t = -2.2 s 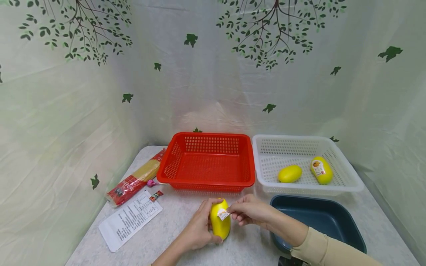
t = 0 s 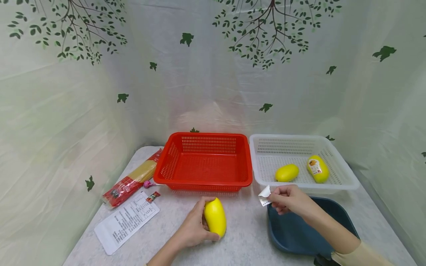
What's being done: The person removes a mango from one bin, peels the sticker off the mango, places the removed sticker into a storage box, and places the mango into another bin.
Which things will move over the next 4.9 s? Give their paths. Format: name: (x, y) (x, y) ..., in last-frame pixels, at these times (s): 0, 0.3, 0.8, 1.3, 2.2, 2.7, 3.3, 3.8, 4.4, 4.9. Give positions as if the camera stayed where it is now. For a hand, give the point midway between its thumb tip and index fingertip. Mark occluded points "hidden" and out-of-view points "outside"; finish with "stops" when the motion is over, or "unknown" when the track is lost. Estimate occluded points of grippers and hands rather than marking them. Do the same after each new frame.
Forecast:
yellow mango: (215, 217) (215, 217) (215, 217) (215, 215) (214, 215) (214, 216) (213, 213) (209, 207) (202, 188) (197, 166)
white fruit sticker: (265, 196) (276, 199) (283, 205) (283, 212) (283, 220) stops
left hand: (212, 218) (212, 217) (212, 217) (212, 214) (211, 214) (211, 215) (209, 212) (206, 207) (198, 187) (193, 165)
right hand: (262, 199) (274, 204) (280, 210) (281, 216) (279, 224) (280, 224) (277, 220) (258, 193) (240, 175) (239, 172)

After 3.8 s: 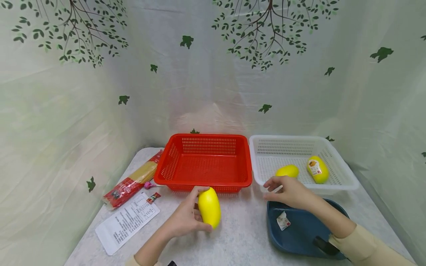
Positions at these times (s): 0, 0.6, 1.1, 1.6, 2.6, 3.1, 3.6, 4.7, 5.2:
yellow mango: (209, 208) (203, 187) (198, 166) (197, 154) (188, 152) (186, 159) (187, 162) stops
left hand: (206, 207) (198, 188) (192, 165) (191, 152) (183, 150) (181, 157) (183, 160) stops
right hand: (257, 193) (240, 176) stops

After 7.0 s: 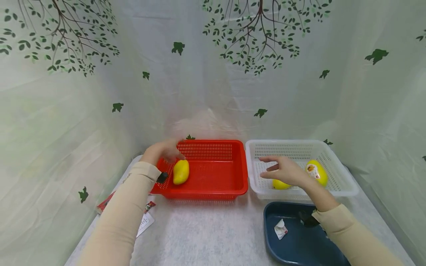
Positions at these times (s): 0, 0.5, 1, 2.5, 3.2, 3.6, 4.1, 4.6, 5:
yellow mango with label: (284, 182) (284, 182) (284, 182) (284, 182) (285, 180) (283, 179) (282, 178) (284, 176) (289, 171)
left hand: (180, 149) (202, 140) (235, 141) (286, 171) (287, 182) (281, 180) (278, 177) (282, 176) (289, 169)
right hand: (253, 168) (295, 155) (324, 161) (341, 173) stops

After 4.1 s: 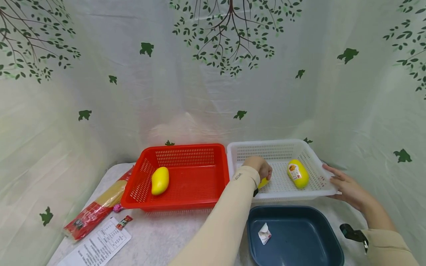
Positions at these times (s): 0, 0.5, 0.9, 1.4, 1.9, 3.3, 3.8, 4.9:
yellow mango with label: (263, 182) (265, 179) (269, 174) (263, 170) (256, 170) (220, 196) (203, 215) (184, 257)
left hand: (260, 179) (263, 178) (269, 171) (263, 165) (253, 168) (214, 192) (197, 211) (179, 253)

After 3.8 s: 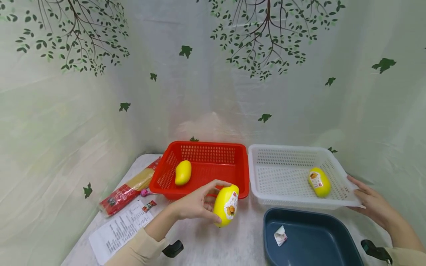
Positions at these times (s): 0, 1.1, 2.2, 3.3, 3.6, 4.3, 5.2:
yellow mango with label: (226, 205) (205, 243) (200, 242) (207, 237) stops
left hand: (220, 201) (201, 239) (194, 236) (201, 233) stops
right hand: (344, 180) (343, 180) (343, 180) (305, 172) (266, 190) (217, 234) (205, 237)

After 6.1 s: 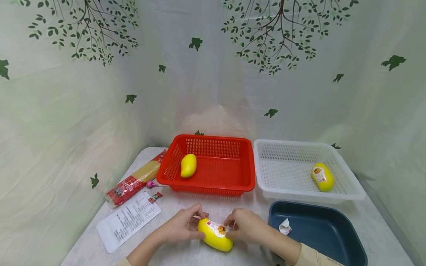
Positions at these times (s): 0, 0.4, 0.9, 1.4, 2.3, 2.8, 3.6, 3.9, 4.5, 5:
left hand: (199, 226) (203, 228) (211, 229) (209, 233) (215, 234) stops

